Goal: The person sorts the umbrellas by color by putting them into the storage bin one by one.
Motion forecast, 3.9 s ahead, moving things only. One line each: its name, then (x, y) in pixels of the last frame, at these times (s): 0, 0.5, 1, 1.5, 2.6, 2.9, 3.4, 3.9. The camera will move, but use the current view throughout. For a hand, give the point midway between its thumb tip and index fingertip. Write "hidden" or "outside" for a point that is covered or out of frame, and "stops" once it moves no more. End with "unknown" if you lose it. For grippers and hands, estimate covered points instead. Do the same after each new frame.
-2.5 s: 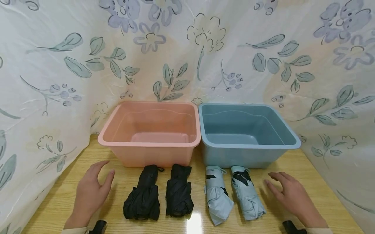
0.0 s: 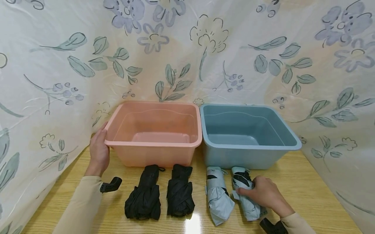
light blue folded umbrella: (246, 194) (259, 198) (263, 157) (236, 122) (214, 130) (211, 134) (210, 138) hidden
right hand: (247, 193) (259, 187) (262, 146) (240, 120) (211, 126) (211, 128) (210, 132) (210, 134)

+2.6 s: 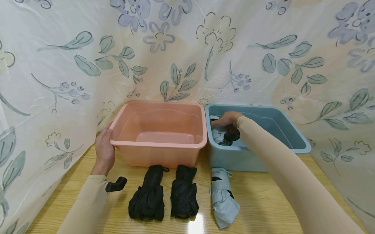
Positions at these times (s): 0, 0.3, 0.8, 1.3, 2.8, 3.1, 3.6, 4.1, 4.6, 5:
light blue folded umbrella: (219, 131) (217, 135) (215, 138) hidden (218, 138) stops
right hand: (217, 126) (217, 129) (215, 133) (215, 135) (223, 130) (234, 144) (238, 176) (235, 189) (228, 193) (226, 192)

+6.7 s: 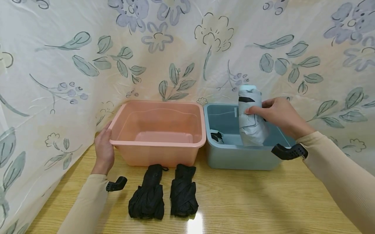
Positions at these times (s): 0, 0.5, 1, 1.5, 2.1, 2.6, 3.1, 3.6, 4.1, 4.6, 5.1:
light blue folded umbrella: (251, 117) (241, 123) (236, 130) (233, 134) (233, 135) (231, 136) (230, 136) (233, 138) (237, 138) stops
right hand: (251, 112) (242, 119) (236, 129) (234, 134) (235, 135) (234, 136) (233, 135) (235, 134) (236, 132) (237, 131) (243, 156)

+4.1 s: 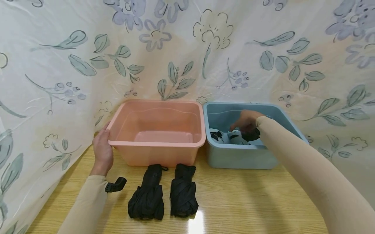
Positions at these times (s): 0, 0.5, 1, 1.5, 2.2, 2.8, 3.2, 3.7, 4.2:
black folded umbrella: (184, 191) (184, 191) (184, 191) (184, 191) (184, 191) (185, 192) (187, 195) (182, 137) (174, 115)
right hand: (236, 131) (237, 130) (243, 156) (220, 180) (193, 192) (188, 190) (186, 189) (181, 137) (175, 111)

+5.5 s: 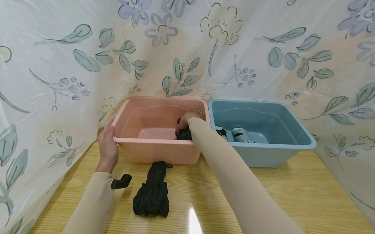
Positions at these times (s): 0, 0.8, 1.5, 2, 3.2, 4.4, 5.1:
black folded umbrella: (152, 190) (152, 190) (152, 190) (152, 190) (152, 190) (158, 196) (163, 143)
right hand: (181, 129) (182, 131) (183, 123) (182, 116) (174, 188) (159, 197) (164, 144)

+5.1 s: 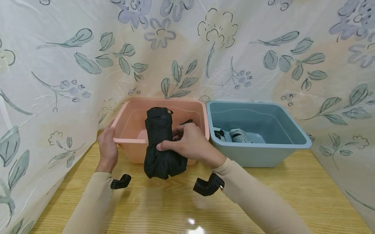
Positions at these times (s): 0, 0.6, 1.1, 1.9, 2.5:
black folded umbrella: (162, 143) (162, 118) (165, 126) (163, 131) (163, 134)
right hand: (163, 144) (162, 114) (163, 118) (160, 127) (158, 130)

